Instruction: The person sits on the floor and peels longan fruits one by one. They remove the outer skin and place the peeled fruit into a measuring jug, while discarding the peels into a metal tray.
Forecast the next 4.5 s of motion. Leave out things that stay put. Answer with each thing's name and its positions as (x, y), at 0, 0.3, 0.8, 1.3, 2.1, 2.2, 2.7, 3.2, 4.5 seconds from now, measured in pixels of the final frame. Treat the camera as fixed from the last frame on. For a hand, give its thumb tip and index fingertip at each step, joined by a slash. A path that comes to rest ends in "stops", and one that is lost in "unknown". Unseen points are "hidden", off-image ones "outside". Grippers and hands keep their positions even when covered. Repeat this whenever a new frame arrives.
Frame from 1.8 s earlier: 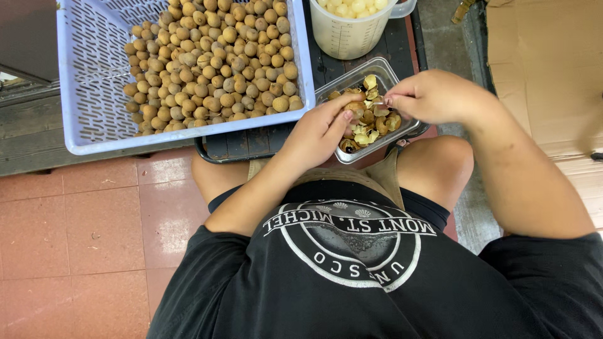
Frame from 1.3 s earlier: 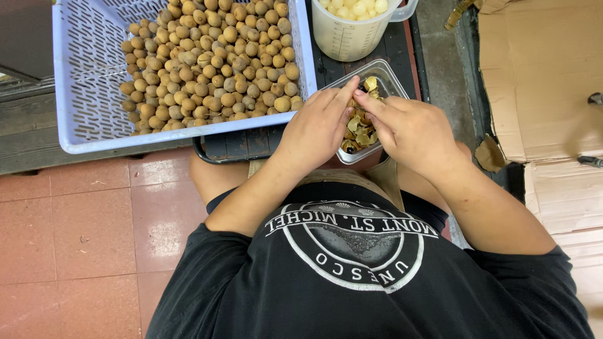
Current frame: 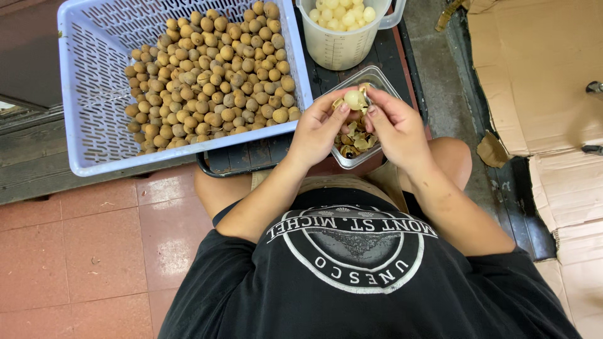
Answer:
small metal pitting knife: (367, 100) (370, 77) (374, 43) (377, 11) (376, 116) (365, 117) (382, 110) hidden (384, 106)
longan fruit: (354, 99) (357, 115) (375, 123) hidden hidden hidden hidden hidden hidden
longan fruit: hidden hidden hidden hidden (287, 79) (295, 72) (353, 93) (360, 101) (359, 103)
left hand: (345, 108)/(352, 92) (353, 125)/(354, 109) (351, 113)/(362, 105) (356, 131)/(361, 125) (286, 88)/(282, 76) (296, 85)/(296, 65) (343, 100)/(356, 75) (351, 96)/(366, 91) (350, 101)/(361, 89)
right hand: (367, 106)/(360, 87) (379, 126)/(358, 101) (377, 123)/(376, 109) (385, 17)/outside (380, 120)/(368, 97) (372, 125)/(359, 102) (389, 116)/(372, 83) (385, 118)/(367, 88) (387, 114)/(383, 96)

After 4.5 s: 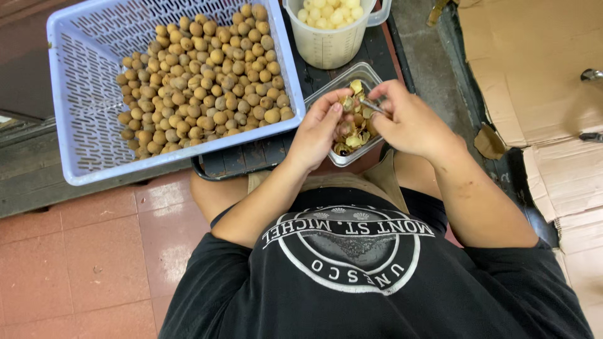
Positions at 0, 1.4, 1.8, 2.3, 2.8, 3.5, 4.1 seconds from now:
small metal pitting knife: (374, 107) (367, 108) (362, 104) (360, 112) (355, 110) (369, 107) hidden
left hand: (340, 103)/(351, 91) (347, 88)/(348, 103) (354, 98)/(356, 91) (349, 95)/(344, 114) (336, 88)/(350, 121) (351, 111)/(356, 82) (346, 105)/(351, 87)
right hand: (377, 115)/(374, 97) (371, 116)/(383, 113) (373, 112)/(376, 110) (362, 117)/(370, 120) (359, 111)/(358, 127) (376, 112)/(365, 96) (370, 114)/(356, 95)

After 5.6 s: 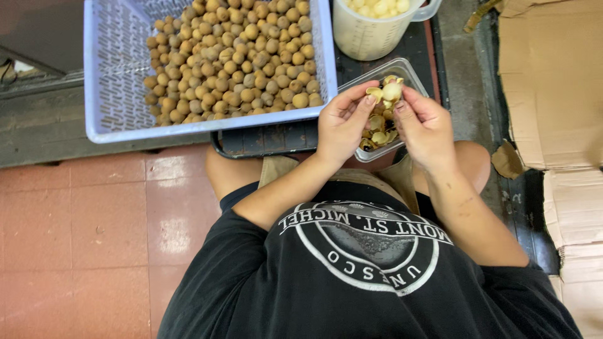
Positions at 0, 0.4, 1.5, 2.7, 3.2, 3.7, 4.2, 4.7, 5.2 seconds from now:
longan fruit: (392, 91) (381, 96) (384, 107) (381, 97) (376, 116) (449, 30) hidden hidden hidden
longan fruit: hidden hidden hidden hidden hidden hidden hidden (329, 43) (373, 100)
left hand: (370, 99)/(374, 84) (373, 103)/(366, 91) (372, 111)/(380, 95) (368, 95)/(380, 88) (369, 104)/(382, 107) (365, 121)/(378, 94) (294, 30)/(292, 25) (317, 53)/(330, 32) (363, 96)/(380, 94)
right hand: (397, 103)/(390, 86) (397, 115)/(395, 93) (396, 115)/(383, 92) (392, 105)/(380, 86) (390, 119)/(375, 105) (453, 45)/(457, 17) (411, 69)/(403, 52) (390, 109)/(377, 90) (398, 120)/(377, 90)

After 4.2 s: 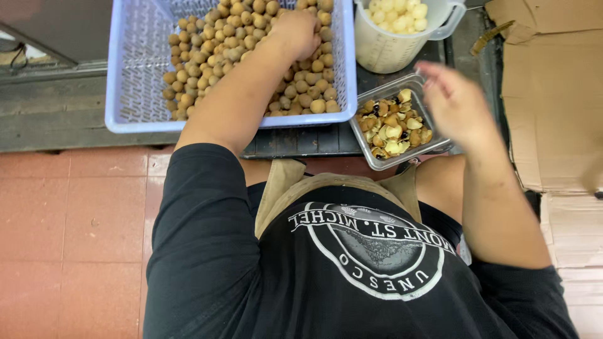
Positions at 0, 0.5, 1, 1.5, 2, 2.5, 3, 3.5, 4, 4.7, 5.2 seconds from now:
longan fruit: hidden (353, 55) (393, 112) (395, 114) (391, 120) (394, 119) (391, 114) (393, 111) (393, 112) (399, 110) (394, 114)
left hand: (314, 39)/(312, 34) (341, 63)/(354, 44) (382, 107)/(398, 107) (388, 109)/(399, 110) (384, 121)/(393, 115) (392, 123)/(398, 108) (387, 117)/(395, 100) (385, 122)/(392, 103) (387, 122)/(390, 102) (394, 111)/(404, 100) (399, 90)/(398, 125)
right hand: (429, 85)/(422, 68) (410, 122)/(399, 102) (418, 133)/(400, 103) (409, 122)/(402, 102) (414, 134)/(411, 117) (418, 132)/(418, 125) (419, 134)/(415, 128) (414, 132)/(411, 121) (409, 129)/(406, 120) (415, 129)/(417, 122) (416, 130)/(422, 124)

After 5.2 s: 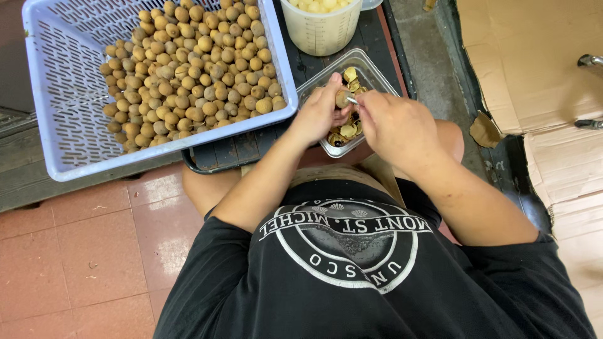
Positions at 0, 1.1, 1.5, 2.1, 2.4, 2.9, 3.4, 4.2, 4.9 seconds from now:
small metal pitting knife: (352, 100) (356, 115) (353, 101) (357, 95) (360, 91) (367, 84) (362, 104) (362, 98) (363, 93)
longan fruit: (342, 97) (347, 115) (340, 102) (344, 105) (346, 105) (328, 86) (340, 94) outside hidden
left hand: (340, 71)/(349, 107) (343, 91)/(339, 115) (332, 86)/(345, 111) (338, 109)/(345, 84) (338, 110)/(347, 91) (320, 88)/(330, 73) (337, 105)/(334, 82) (333, 132)/(342, 98) outside
right hand: (360, 111)/(364, 103) (361, 118)/(363, 128) (358, 104)/(353, 117) (352, 99)/(352, 91) (355, 101)/(358, 92) (358, 87)/(360, 82) (372, 107)/(358, 75) (362, 26)/outside (362, 97)/(354, 64)

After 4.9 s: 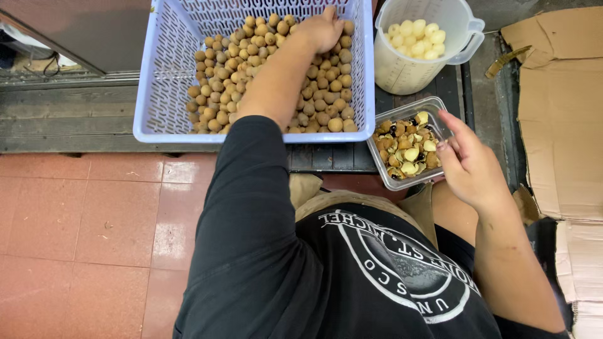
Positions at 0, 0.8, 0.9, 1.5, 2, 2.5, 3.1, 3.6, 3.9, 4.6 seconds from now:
small metal pitting knife: (443, 143) (428, 162) (426, 157) hidden hidden hidden (432, 147) (417, 150) (424, 129) (426, 138)
longan fruit: hidden hidden hidden (397, 118) (404, 131) (399, 130) (410, 141) (408, 156) (402, 171) (413, 128)
left hand: (340, 19)/(333, 10) (308, 36)/(318, 24) (306, 38)/(316, 26) (390, 110)/(412, 108) (396, 121)/(411, 118) (390, 126)/(396, 130) (401, 139)/(418, 134) (403, 146)/(416, 159) (406, 156)/(412, 182) (405, 135)/(411, 116)
right hand: (441, 146)/(442, 114) (432, 167)/(426, 141) (434, 169)/(429, 151) (429, 143)/(416, 110) (432, 148)/(417, 123) (416, 145)/(407, 124) (435, 158)/(431, 127) (428, 155)/(412, 139) (427, 138)/(416, 125) (433, 148)/(428, 143)

